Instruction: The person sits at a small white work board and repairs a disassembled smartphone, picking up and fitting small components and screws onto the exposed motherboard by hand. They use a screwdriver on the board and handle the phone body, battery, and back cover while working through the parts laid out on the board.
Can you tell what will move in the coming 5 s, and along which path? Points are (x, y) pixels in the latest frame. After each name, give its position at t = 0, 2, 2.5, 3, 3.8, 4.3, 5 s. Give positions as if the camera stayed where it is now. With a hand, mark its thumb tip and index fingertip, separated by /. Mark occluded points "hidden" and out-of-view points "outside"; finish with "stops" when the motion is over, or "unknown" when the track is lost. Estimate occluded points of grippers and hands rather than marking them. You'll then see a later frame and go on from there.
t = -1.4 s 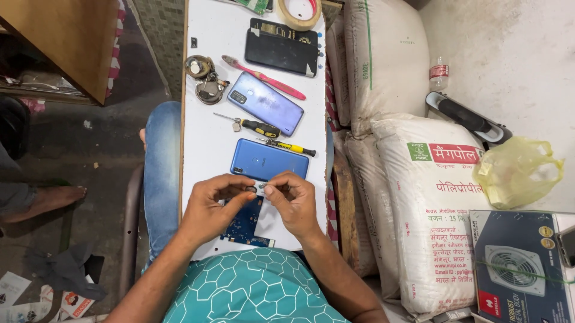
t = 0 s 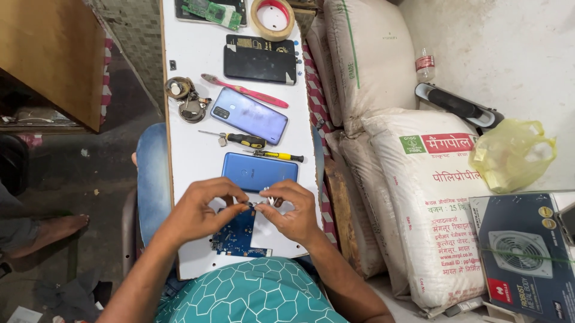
small metal phone part: (252, 205) hidden hidden hidden hidden hidden (286, 175)
right hand: (258, 208)/(261, 195) (383, 186)/(381, 186) (405, 166)/(397, 173) (378, 163)/(372, 167) (269, 194)/(279, 179) (273, 192)/(282, 170) (277, 179)/(280, 167)

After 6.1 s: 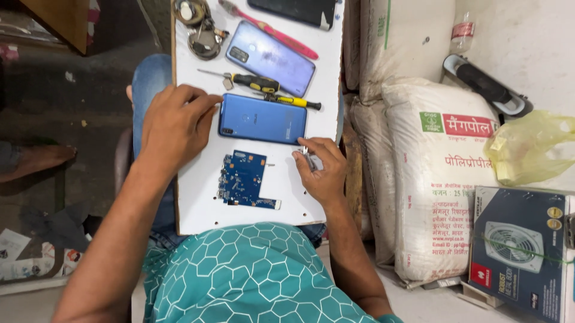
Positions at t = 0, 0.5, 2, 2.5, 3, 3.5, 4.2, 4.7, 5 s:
black and yellow screwdriver: (252, 82) (252, 80) (277, 68) (266, 78) stops
small square silver phone component: (227, 83) hidden (209, 95) (237, 113) (239, 124) (237, 123) (232, 123) (214, 126) (223, 126)
small metal phone part: (305, 150) (307, 151) hidden hidden hidden hidden (246, 118) hidden hidden
left hand: (217, 113)/(222, 102) (222, 93)/(226, 81) (201, 86)/(209, 89) (231, 116)/(233, 105) (232, 126)/(236, 118) (226, 124)/(230, 116) (223, 129)/(224, 119) (200, 130)/(201, 121) (205, 130)/(207, 120)
right hand: (295, 153)/(300, 140) (298, 155)/(302, 142) (275, 78)/(286, 67) (244, 118)/(244, 103) (244, 127)/(242, 118) (247, 134)/(249, 131) (245, 118)/(248, 116) (210, 39)/(209, 32) (234, 107)/(232, 96)

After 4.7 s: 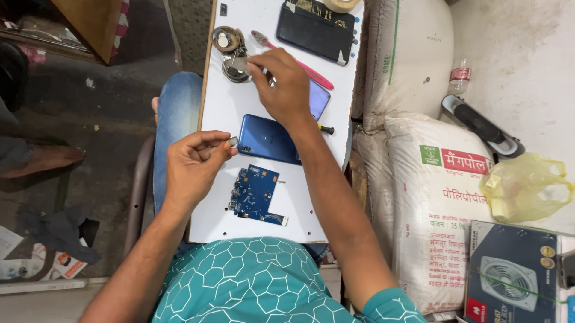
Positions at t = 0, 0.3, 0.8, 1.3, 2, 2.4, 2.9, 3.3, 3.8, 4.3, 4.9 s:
small square silver phone component: (234, 141) (239, 141) (253, 150) (263, 160) (259, 159) (265, 162) (277, 160) (283, 160) (270, 167) stops
left hand: (228, 143)/(229, 135) (233, 143)/(235, 134) (249, 155)/(252, 144) (256, 164)/(259, 154) (253, 157)/(259, 160) (254, 159)/(261, 160) (242, 65)/(242, 61) (240, 121)/(240, 107) (270, 174)/(272, 158) (267, 174)/(268, 157) (268, 176)/(272, 160)
right hand: (249, 66)/(249, 60) (262, 125)/(262, 115) (255, 157)/(256, 142) (266, 159)/(265, 155) (262, 165)/(263, 150) (261, 169)/(263, 154) (271, 165)/(274, 153) (278, 165)/(276, 154) (281, 167)/(274, 170) (282, 168)/(278, 164) (275, 170)/(278, 163)

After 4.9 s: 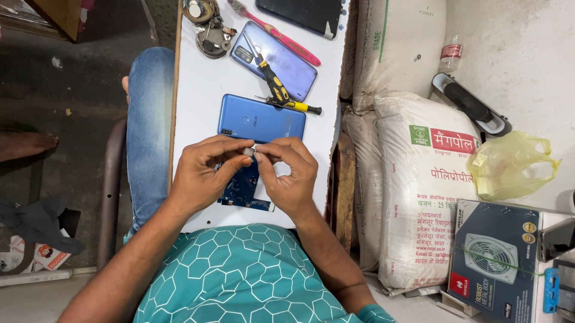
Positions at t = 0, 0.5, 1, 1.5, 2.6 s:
left hand: (248, 161)/(253, 143) (247, 161)/(252, 148) (247, 160)/(252, 149) (244, 160)/(250, 148) (237, 154)/(244, 152)

